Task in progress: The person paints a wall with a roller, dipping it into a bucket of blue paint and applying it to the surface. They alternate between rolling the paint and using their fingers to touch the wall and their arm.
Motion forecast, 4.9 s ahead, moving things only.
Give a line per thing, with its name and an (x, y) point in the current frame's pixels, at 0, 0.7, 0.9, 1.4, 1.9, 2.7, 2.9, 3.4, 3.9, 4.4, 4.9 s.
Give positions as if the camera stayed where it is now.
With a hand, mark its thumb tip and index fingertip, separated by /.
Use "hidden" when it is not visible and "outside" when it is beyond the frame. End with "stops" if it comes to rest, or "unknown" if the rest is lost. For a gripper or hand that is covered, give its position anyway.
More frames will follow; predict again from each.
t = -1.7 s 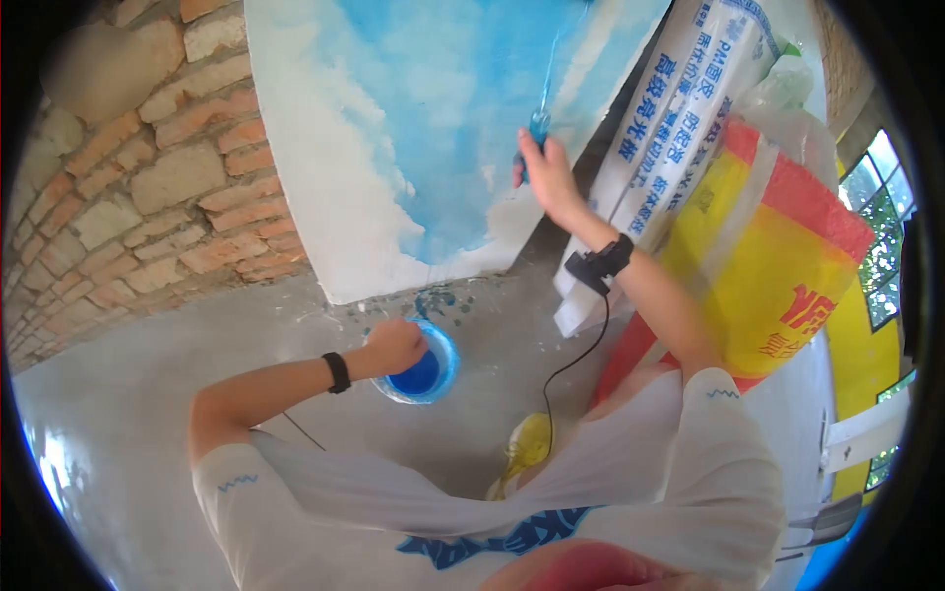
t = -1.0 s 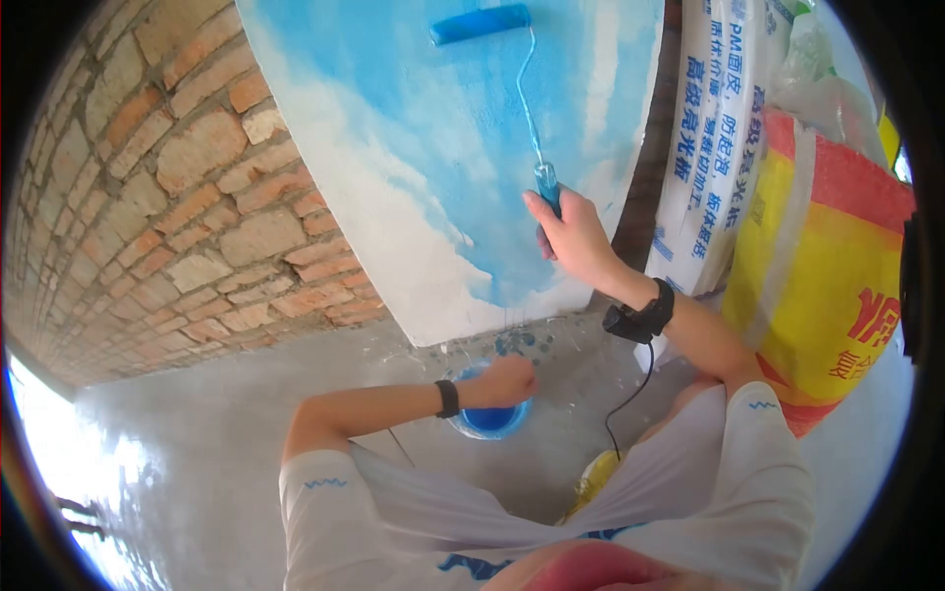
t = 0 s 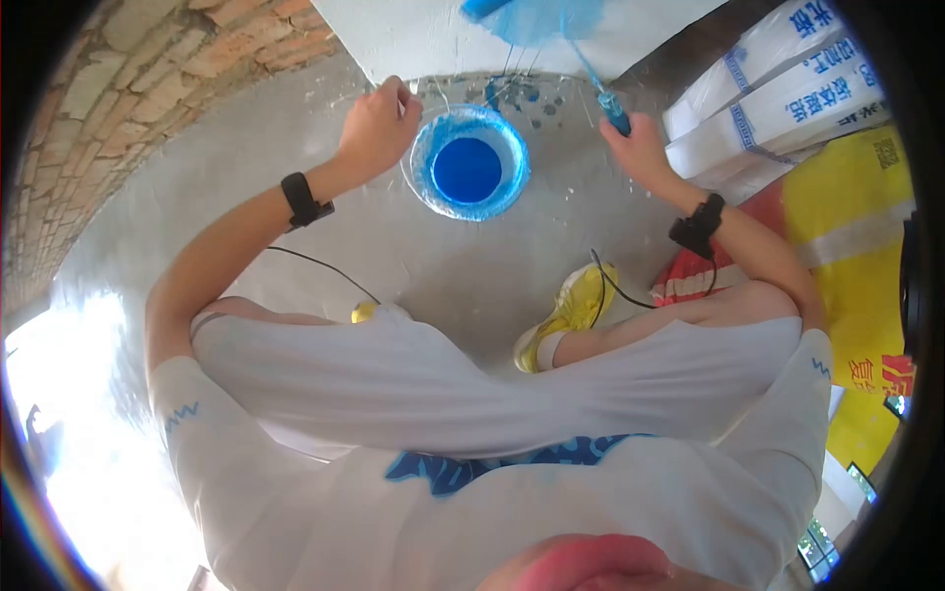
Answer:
blue paint roller: (579, 56) (519, 159) (520, 158) (510, 159) (507, 161) (531, 167) (531, 165) (534, 153) (533, 149) (524, 169) (518, 166)
left hand: (418, 104)/(410, 109) (401, 125)/(406, 134) (403, 129)/(410, 137) (412, 121)/(418, 130) (419, 125)/(418, 123) (412, 133)/(412, 132) stops
right hand: (608, 120)/(622, 140) (585, 167)/(597, 164) (579, 169)/(592, 169) (587, 168)/(597, 171) (569, 182)/(594, 184) (577, 220)/(588, 223) (575, 214)/(588, 219) (572, 199)/(599, 213) (572, 193)/(596, 207) (574, 212)/(586, 211) (570, 198)/(586, 205)

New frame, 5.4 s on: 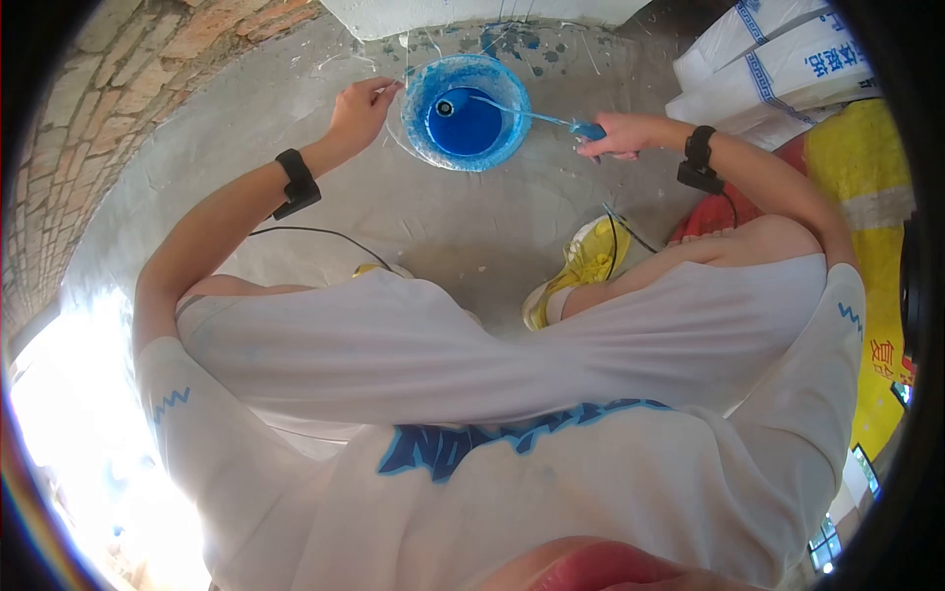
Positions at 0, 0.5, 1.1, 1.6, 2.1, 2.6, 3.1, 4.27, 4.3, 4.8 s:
right hand: (586, 156)/(605, 161) (595, 171)/(605, 184) (598, 171)/(600, 177) (591, 153)/(600, 157) (586, 160)/(605, 158) (585, 160)/(597, 162) (585, 154)/(601, 151) stops

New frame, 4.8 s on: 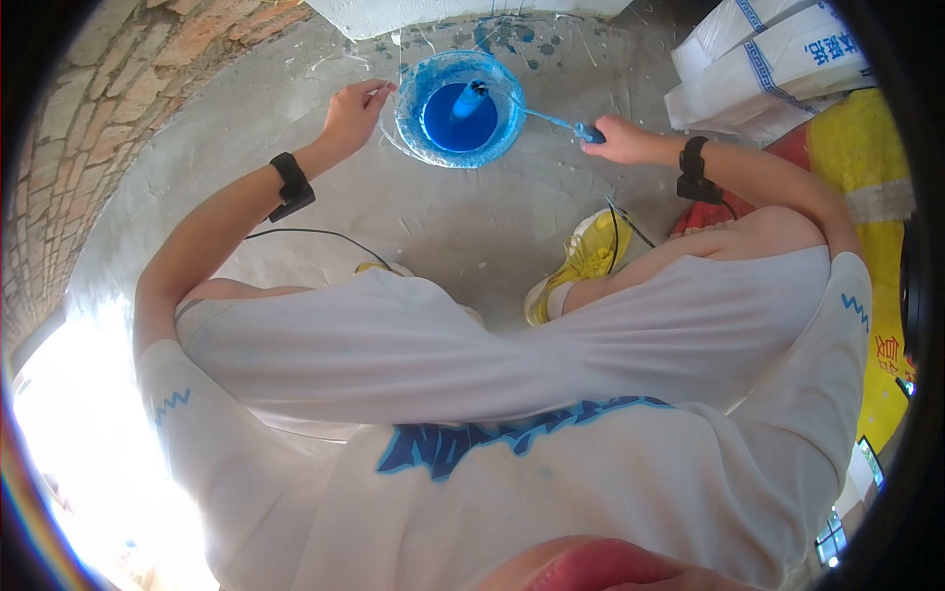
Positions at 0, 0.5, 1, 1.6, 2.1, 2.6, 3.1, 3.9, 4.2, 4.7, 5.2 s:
blue paint roller: (530, 112) (527, 101) (522, 106) (520, 104) (523, 111) (525, 110) (538, 86) hidden hidden hidden outside
left hand: (391, 89)/(394, 89) (391, 89)/(393, 89) (391, 90)/(393, 90) (388, 93)/(391, 91) (388, 93)/(390, 92) (387, 94)/(392, 93) (314, 65)/(320, 69) (327, 344)/(228, 283) (361, 347)/(267, 276) (374, 336)/(317, 252) (396, 400)/(397, 361)
right hand: (586, 147)/(604, 145) (585, 142)/(603, 137) (582, 141)/(603, 139) (583, 141)/(602, 137) (584, 139)/(604, 138) (587, 144)/(607, 143) (612, 125)/(629, 118) unknown

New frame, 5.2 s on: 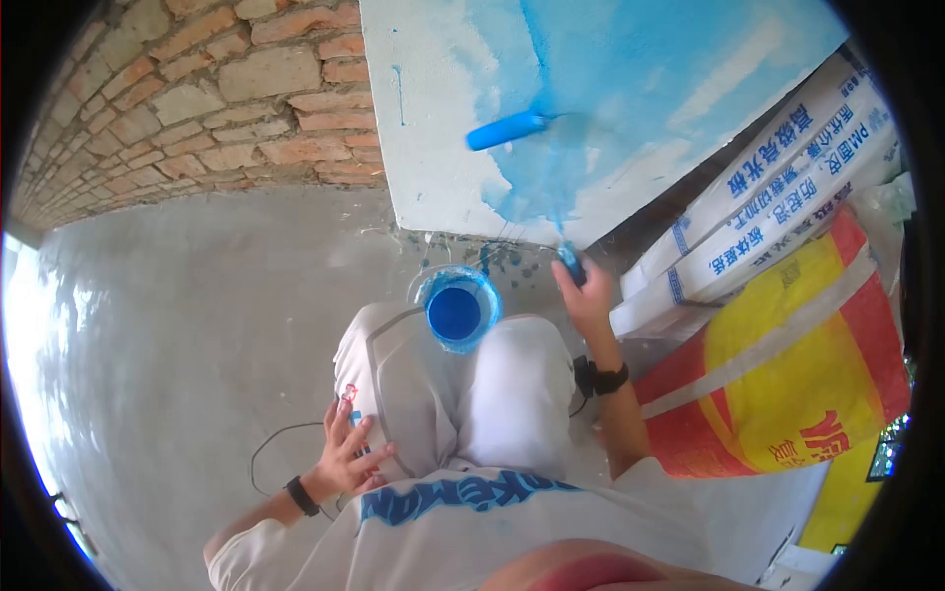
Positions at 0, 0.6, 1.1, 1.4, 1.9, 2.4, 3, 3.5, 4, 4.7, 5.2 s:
blue paint roller: (552, 185) (495, 169) (596, 236) (563, 157) (519, 219) (585, 259) (629, 155) (613, 238) (663, 201) (640, 231) (704, 186)
left hand: (386, 478)/(399, 450) (388, 470)/(402, 439) (389, 465)/(402, 435) (386, 467)/(402, 440) (385, 467)/(403, 441) (384, 466)/(403, 440) (385, 467)/(400, 440) (383, 466)/(400, 440) (384, 464)/(400, 437) (388, 463)/(403, 432) (384, 447)/(402, 417)
right hand: (561, 263)/(571, 278) (556, 237)/(570, 239) (604, 295)/(608, 305) (576, 239)/(580, 248) (562, 282)/(570, 281) (593, 312)/(597, 320) (623, 235)/(613, 244) (603, 295)/(594, 300) (643, 261)/(627, 268) (623, 286)/(609, 299) (675, 242)/(660, 257)

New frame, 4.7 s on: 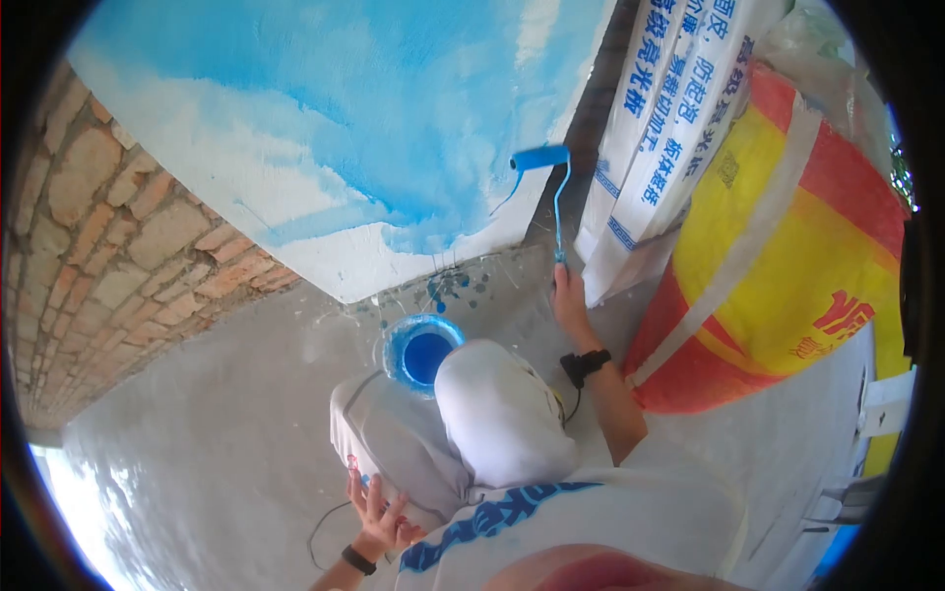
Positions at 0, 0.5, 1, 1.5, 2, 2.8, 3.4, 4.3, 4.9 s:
blue paint roller: (557, 204) (591, 131) (558, 213) (512, 287) (494, 277) (550, 187) (550, 179) (568, 107) (583, 96)
left hand: (410, 525)/(409, 496) (401, 513)/(403, 483) (416, 554)/(391, 525) (424, 537)/(424, 509) (399, 517)/(408, 497) (393, 527)/(397, 499) (398, 503)/(398, 469) (396, 487)/(399, 459) (390, 459)/(397, 455)
right hand: (564, 266)/(558, 283) (587, 204)/(580, 226) (565, 275)/(563, 292) (536, 330)/(544, 343) (513, 325)/(521, 340) (561, 251)/(563, 268) (553, 246)/(550, 263) (569, 189)/(564, 205) (589, 185)/(578, 209)

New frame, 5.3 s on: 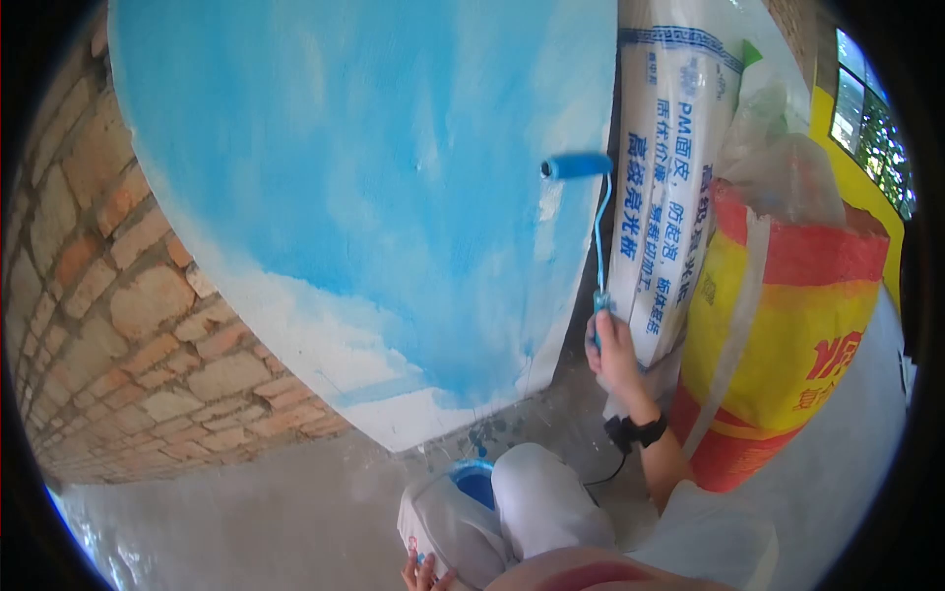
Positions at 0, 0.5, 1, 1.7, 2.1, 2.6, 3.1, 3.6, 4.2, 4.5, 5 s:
blue paint roller: (598, 228) (601, 209) (601, 247) (595, 293) (575, 339) (565, 387) (566, 363) (574, 349) (585, 320) (591, 327) (583, 341)
left hand: (446, 590)/(453, 567) (448, 580)/(457, 562) (458, 587)/(453, 561) outside/(454, 567) outside outside outside outside (367, 504)/(380, 481) (513, 440)/(529, 430) (571, 490)/(580, 490)
right hand: (605, 311)/(596, 335) (603, 293)/(597, 316) (607, 324)/(597, 347) (599, 355)/(595, 375) (579, 394)/(578, 411) (575, 433)/(574, 449) (571, 414)/(567, 431) (581, 401)/(578, 420) (591, 371)/(590, 390) (598, 359)/(586, 385) (594, 355)/(579, 388)

